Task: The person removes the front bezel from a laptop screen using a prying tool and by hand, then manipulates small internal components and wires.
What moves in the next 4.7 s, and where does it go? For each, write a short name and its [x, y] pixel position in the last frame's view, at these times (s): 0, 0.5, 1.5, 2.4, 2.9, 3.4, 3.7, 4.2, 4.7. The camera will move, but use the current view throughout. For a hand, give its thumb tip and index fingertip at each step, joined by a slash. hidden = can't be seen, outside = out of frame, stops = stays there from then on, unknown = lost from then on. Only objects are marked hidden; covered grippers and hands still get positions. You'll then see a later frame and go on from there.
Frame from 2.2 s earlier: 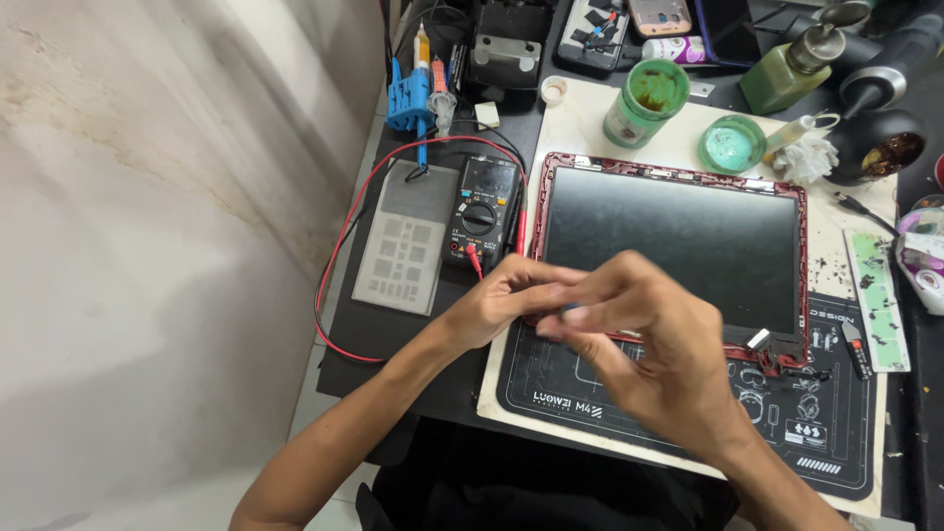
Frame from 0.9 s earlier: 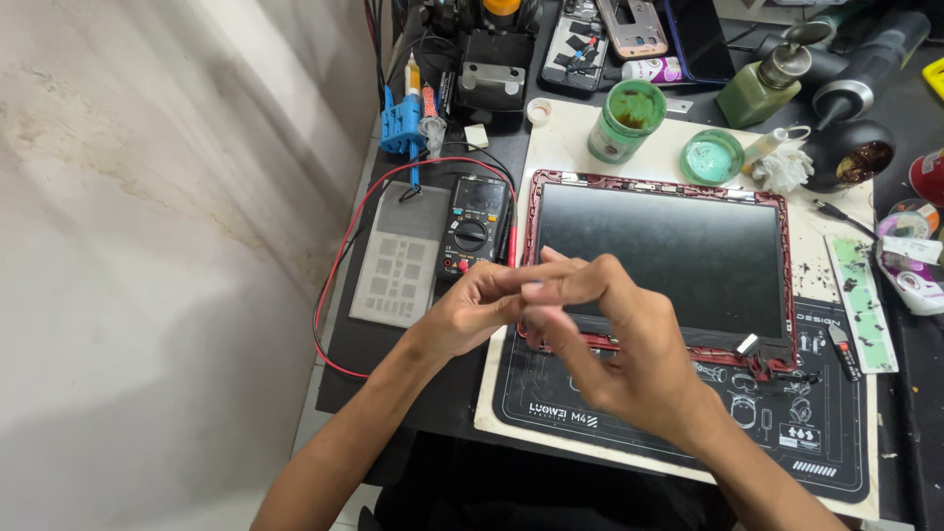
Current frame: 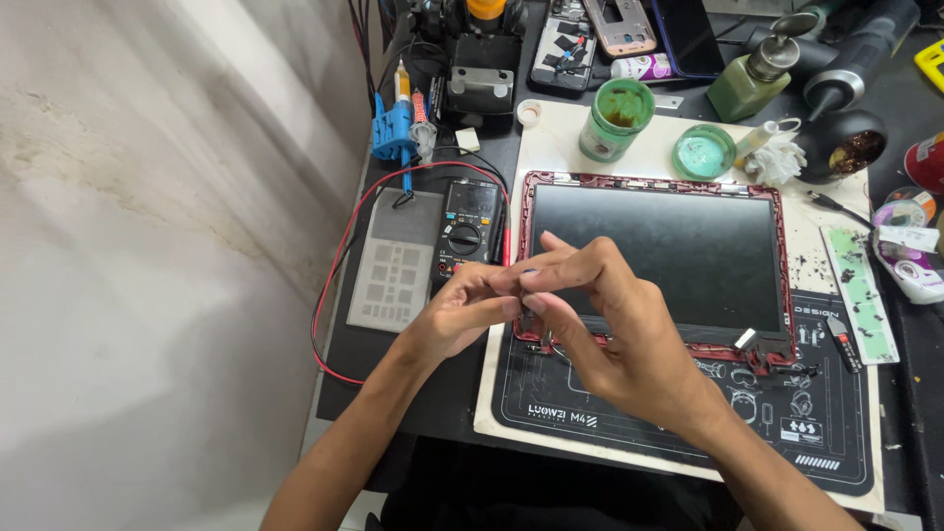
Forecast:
dark blue precision screwdriver: [527, 283] [528, 287] [464, 255] [617, 184] [840, 172] [840, 155] [833, 146] stops
small black metal hinge: [543, 341] [543, 341] [571, 358] [764, 348] hidden hidden hidden hidden hidden
left hand: [512, 312]/[540, 294] [525, 311]/[529, 281] [474, 272]/[474, 257] [612, 194]/[619, 182] [838, 190]/[855, 170] [836, 175]/[847, 159] [832, 165]/[843, 150] stops
right hand: [533, 308]/[540, 284] [541, 305]/[550, 274] [548, 367]/[556, 347] [740, 317]/[729, 339] [815, 328]/[795, 332] [879, 324]/[892, 334] [895, 324]/[903, 336] [905, 358]/[890, 333] [912, 377]/[889, 340]

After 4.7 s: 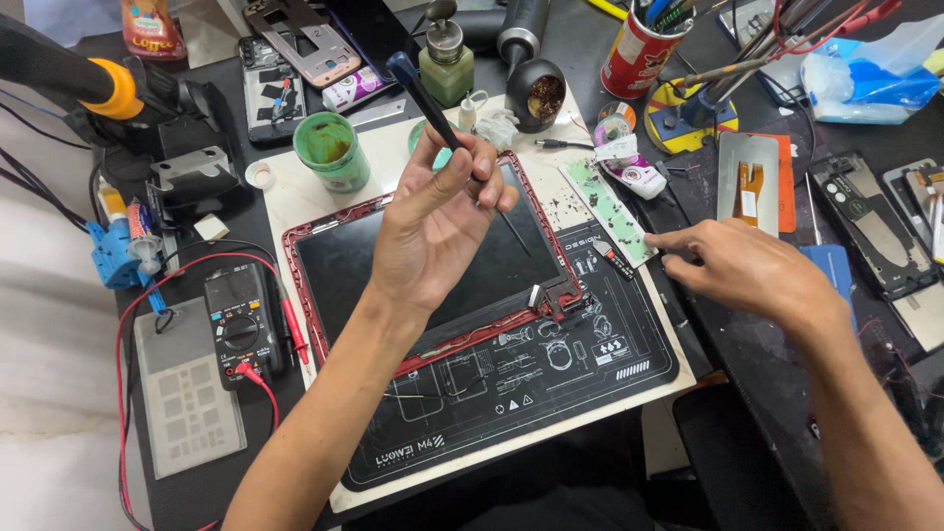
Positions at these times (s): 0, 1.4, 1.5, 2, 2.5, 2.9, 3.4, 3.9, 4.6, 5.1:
dark blue precision screwdriver: [453, 143] [591, 221] [590, 221] [589, 242] [594, 251] [603, 246] [625, 226] [622, 233] stops
small black metal hinge: hidden [626, 236] [628, 241] [624, 259] [612, 271] [685, 268] [765, 291] [770, 300] stops
left hand: [456, 162]/[462, 141] [617, 266]/[601, 225] [611, 253]/[599, 224] [578, 252]/[583, 237] [600, 266]/[592, 261] [608, 265]/[633, 267] [614, 255]/[628, 239] [619, 259]/[628, 238] [601, 260]/[626, 237] [572, 275]/[621, 242]
right hand: [670, 267]/[650, 240] [644, 249]/[631, 214] [640, 254]/[622, 215] [613, 288]/[596, 238] [626, 282]/[629, 264] [700, 284]/[698, 269] [757, 307]/[770, 287] [701, 288]/[719, 242] [654, 267]/[667, 201] [631, 251]/[661, 196]

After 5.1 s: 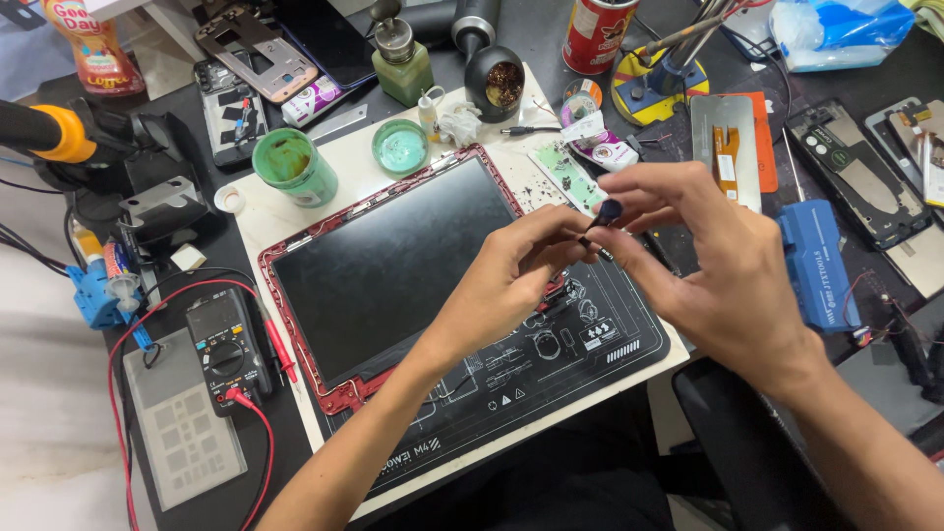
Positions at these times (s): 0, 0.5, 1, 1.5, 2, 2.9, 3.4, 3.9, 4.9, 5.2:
dark blue precision screwdriver: [597, 226] [586, 237] [584, 241] [582, 238] [580, 243] [612, 226] [658, 200] [772, 147] [814, 162] [748, 166]
small black metal hinge: [559, 292] [559, 292] [559, 292] [559, 292] [559, 292] [559, 292] [559, 292] [559, 292] [576, 289] [581, 288]
left hand: [550, 269]/[594, 231] [591, 258]/[566, 239] [596, 262]/[576, 241] [591, 270]/[577, 228] [589, 285]/[584, 229] [560, 277]/[557, 261] [563, 276]/[556, 261] [581, 264]/[571, 249] [584, 311]/[562, 283] [569, 295]/[571, 275]
right hand: [599, 240]/[621, 182] [570, 257]/[607, 220] [580, 256]/[605, 217] [585, 248]/[606, 209] [596, 247]/[610, 210] [643, 214]/[668, 166] [686, 189]/[733, 134] [816, 134]/[898, 92] [852, 133]/[919, 95] [736, 190]/[729, 122]

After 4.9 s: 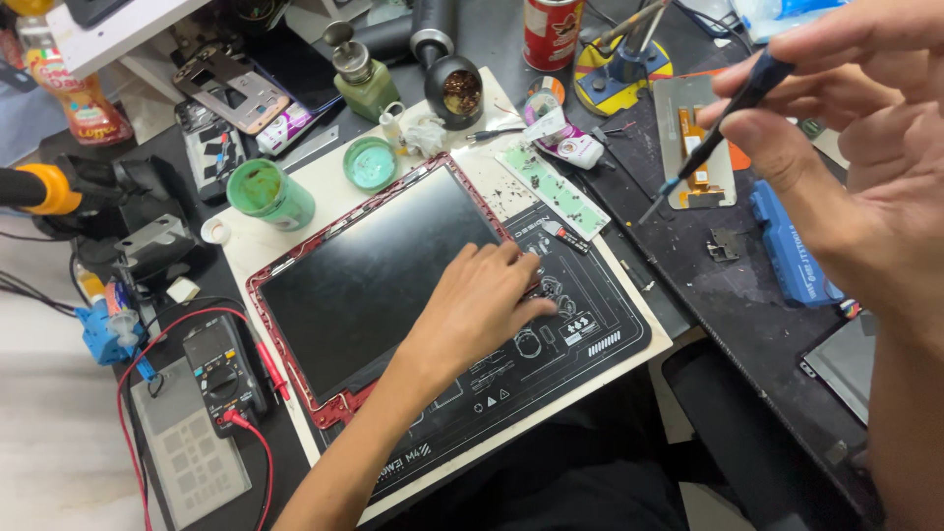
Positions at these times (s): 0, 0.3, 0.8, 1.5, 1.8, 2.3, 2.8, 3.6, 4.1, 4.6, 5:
dark blue precision screwdriver: [708, 145] [659, 154] [610, 224] [611, 223] [727, 181] [705, 126] [554, 219] [550, 218] [542, 237] [536, 246] [522, 237]
laptop screen in red lid: [383, 283] [383, 283] [383, 283] [383, 283] [383, 283] [383, 283] [383, 283] [382, 289] [384, 300] [363, 308] [363, 308]
small black metal hinge: [535, 290] [538, 287] [534, 227] [541, 247] [717, 231] [673, 246] stops
left hand: [548, 308]/[525, 283] [531, 294]/[531, 275] [520, 278]/[534, 242] [549, 279]/[537, 243] [516, 276]/[511, 251] [457, 275]/[494, 223] [481, 280]/[502, 248] [433, 228]/[406, 190] [439, 234]/[419, 205] [483, 247]/[489, 212] [517, 265]/[531, 252]
right hand: [739, 113]/[786, 71] [651, 178]/[637, 112] [556, 282]/[557, 218] [580, 244]/[575, 232] [731, 215]/[726, 208] [693, 162]/[684, 132] [562, 213]/[578, 121] [559, 212]/[599, 171] [544, 240]/[578, 192] [528, 260]/[577, 209] [521, 249]/[536, 222]

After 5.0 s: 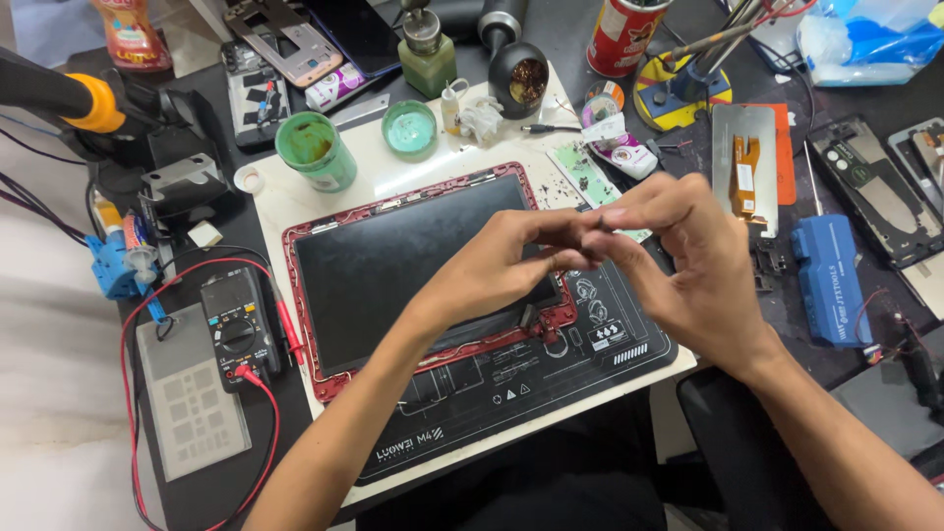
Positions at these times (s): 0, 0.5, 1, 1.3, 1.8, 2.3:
left hand: [581, 260]/[596, 249] [596, 264]/[617, 207] [594, 267]/[616, 230] [598, 268]/[607, 222] [598, 265]/[603, 232] [595, 262]/[598, 246]
right hand: [599, 243]/[626, 217] [621, 238]/[640, 210] [612, 244]/[630, 217] [598, 254]/[628, 214] [605, 246]/[627, 215] [608, 237]/[633, 205]

